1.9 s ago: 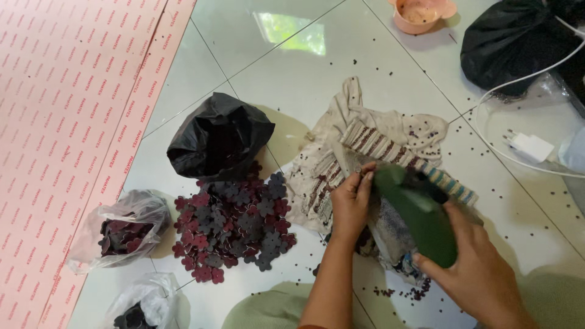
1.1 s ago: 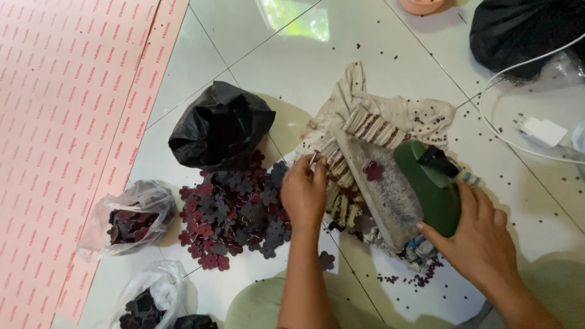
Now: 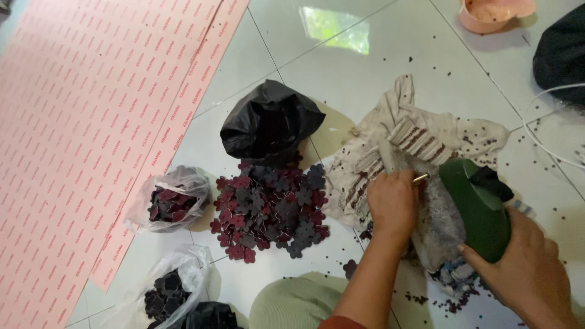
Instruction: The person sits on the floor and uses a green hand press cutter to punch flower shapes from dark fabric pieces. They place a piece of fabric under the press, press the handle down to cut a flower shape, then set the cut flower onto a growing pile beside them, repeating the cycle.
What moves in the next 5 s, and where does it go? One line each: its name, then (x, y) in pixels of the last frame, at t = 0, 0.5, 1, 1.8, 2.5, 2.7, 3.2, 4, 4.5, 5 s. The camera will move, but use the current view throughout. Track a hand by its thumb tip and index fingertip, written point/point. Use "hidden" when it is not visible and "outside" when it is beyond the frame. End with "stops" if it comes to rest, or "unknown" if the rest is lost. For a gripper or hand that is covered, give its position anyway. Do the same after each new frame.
thin metal hole punch: (420, 178) (304, 188) (249, 175) (274, 172) (272, 177) (271, 173) (271, 172) (298, 196) (303, 185) (295, 197)
handful of maroon and gray flower cutouts: hidden hidden hidden hidden hidden hidden hidden (343, 163) (346, 189) (331, 176)
left hand: (417, 179)/(411, 178) (311, 194)/(303, 189) (253, 169)/(247, 163) (282, 163)/(273, 159) (276, 170)/(273, 163) (275, 168)/(270, 160) (275, 170)/(275, 161) (296, 201)/(296, 188) (303, 187)/(302, 176) (296, 199)/(296, 188)
right hand: (464, 248)/(519, 211) (467, 248)/(526, 206) (365, 212)/(357, 188) (266, 122)/(267, 120) (284, 130)/(283, 128) (289, 145)/(291, 129) (268, 132)/(266, 125) (327, 170)/(327, 147) (342, 209)/(347, 163) (338, 196)/(337, 172)

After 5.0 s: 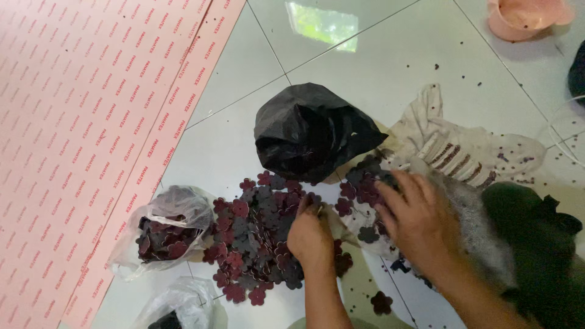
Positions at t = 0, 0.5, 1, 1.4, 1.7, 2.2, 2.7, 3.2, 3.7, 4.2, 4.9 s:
green block weight with black strap: (528, 239) (528, 239) (528, 239) (536, 254) (511, 242) (514, 243) (514, 243) (518, 243) (484, 234) outside (502, 230)
thin metal hole punch: (320, 210) (322, 196) (334, 189) (410, 209) (425, 211) (435, 216) (434, 217) (465, 216) (470, 214) (475, 211) (444, 203)
handful of maroon and gray flower cutouts: (366, 187) (383, 190) stops
left hand: (321, 213)/(320, 200) (329, 192)/(324, 186) (334, 190)/(344, 185) (417, 208)/(406, 186) (434, 207)/(419, 186) (442, 213)/(432, 192) (444, 219)/(439, 198) (460, 227)/(471, 208) (456, 233)/(461, 224) (468, 225)/(473, 205) (461, 225)/(458, 220)
right hand: (381, 212)/(380, 185) (364, 229)/(362, 216) (465, 225)/(471, 208) (540, 299)/outside (514, 287)/(567, 240) (517, 290)/(567, 239) (514, 291)/(569, 237) (526, 298)/(580, 244) (501, 292)/(540, 231) (518, 314)/(538, 260) (513, 298)/(548, 244)

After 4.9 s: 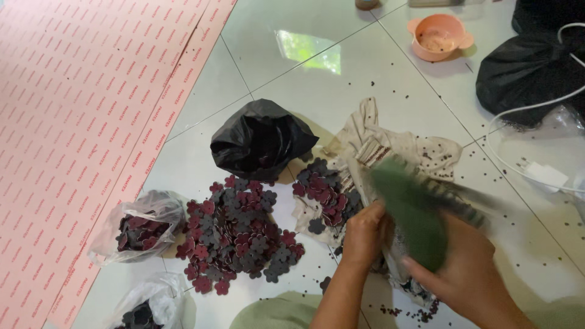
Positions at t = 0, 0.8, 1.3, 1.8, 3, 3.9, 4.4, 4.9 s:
green block weight with black strap: (411, 215) (427, 246) (435, 232) (432, 229) (429, 230) (443, 227) (414, 224) (534, 310)
thin metal hole punch: (369, 196) (347, 191) (344, 197) (319, 212) (368, 196) (388, 200) (394, 199) (400, 199)
left hand: (387, 214)/(384, 211) (346, 197)/(352, 187) (343, 209)/(339, 198) (328, 218)/(317, 218) (376, 196)/(374, 189) (391, 206)/(393, 195) (388, 214)/(390, 208) (396, 207)/(396, 200)
right hand: (416, 270)/(437, 222) (423, 281)/(462, 234) (430, 270)/(470, 229) (428, 268)/(467, 224) (427, 269)/(465, 222) (439, 269)/(482, 222) (413, 266)/(452, 214) (449, 258)/(514, 213)

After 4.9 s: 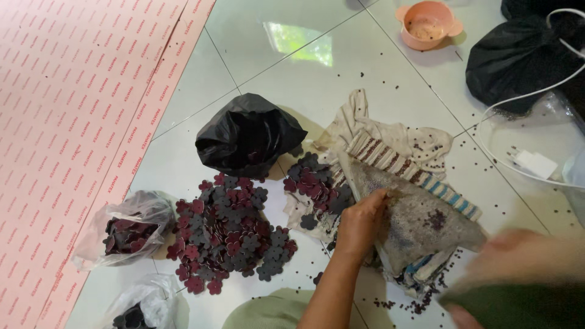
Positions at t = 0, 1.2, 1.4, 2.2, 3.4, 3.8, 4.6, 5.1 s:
green block weight with black strap: (521, 306) (418, 236) (426, 235) (435, 229) (431, 228) (430, 228) (431, 227) (534, 276)
thin metal hole punch: (388, 195) (376, 193) (350, 182) (302, 214) (349, 180) (359, 189) (374, 193) (390, 191)
left hand: (384, 203)/(385, 196) (379, 198)/(380, 193) (354, 182)/(357, 177) (306, 227)/(297, 214) (355, 180)/(358, 173) (368, 186)/(366, 180) (381, 197)/(383, 191) (385, 198)/(387, 189)
right hand: (437, 256)/(501, 208) (420, 279)/(451, 225) (424, 272)/(455, 220) (428, 263)/(471, 221) (423, 263)/(464, 221) (424, 264)/(463, 220) (423, 261)/(465, 217) (434, 256)/(505, 203)

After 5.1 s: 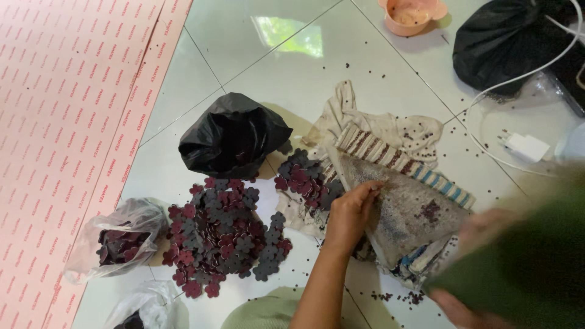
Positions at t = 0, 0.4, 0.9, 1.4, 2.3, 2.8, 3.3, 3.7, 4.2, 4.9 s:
green block weight with black strap: (521, 270) (414, 212) (397, 205) (389, 202) (421, 226) (423, 214) (422, 214) (418, 216) stops
thin metal hole punch: (378, 186) hidden hidden hidden (337, 175) (311, 189) (323, 195) (359, 191) (350, 176) (351, 180)
maroon flower cutout: hidden hidden hidden hidden hidden hidden hidden (362, 183) (374, 190) (374, 190)
left hand: (373, 194)/(375, 185) (372, 197)/(374, 192) (372, 199)/(371, 193) (374, 193)/(373, 186) (341, 179)/(345, 172) (306, 202)/(304, 196) (329, 203)/(318, 199) (358, 190)/(353, 185) (356, 177)/(360, 170) (361, 182)/(361, 171)
right hand: (422, 253)/(491, 195) (411, 266)/(444, 200) (402, 251)/(431, 188) (394, 252)/(419, 188) (417, 259)/(452, 213) (416, 251)/(453, 201) (415, 251)/(452, 200) (412, 252)/(449, 201) stops

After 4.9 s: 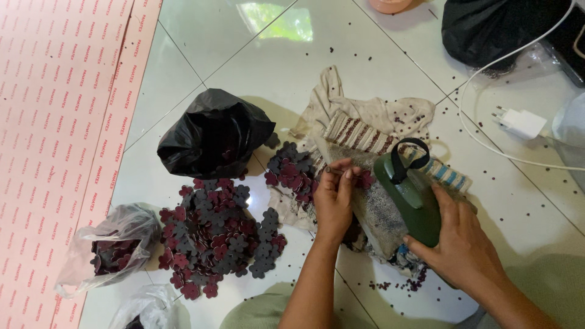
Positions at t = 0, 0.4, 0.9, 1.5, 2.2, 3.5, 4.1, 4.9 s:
green block weight with black strap: (409, 201) (410, 203) (438, 217) (518, 249) (388, 193) (416, 202) (413, 200) (411, 201)
thin metal hole punch: (340, 171) (360, 172) (371, 172) (373, 168) hidden (297, 193) (309, 185) (337, 174)
left hand: (350, 172)/(350, 161) (364, 179)/(365, 164) (368, 183)/(371, 172) (368, 183)/(372, 167) (366, 188)/(371, 175) (303, 205)/(294, 205) (316, 189)/(308, 190) (349, 178)/(351, 168)
right hand: (408, 242)/(440, 185) (409, 242)/(444, 187) (397, 257)/(425, 194) (423, 269)/(458, 193) (397, 242)/(420, 186) (410, 237)/(447, 184) (407, 236)/(443, 181) (404, 237)/(439, 182)

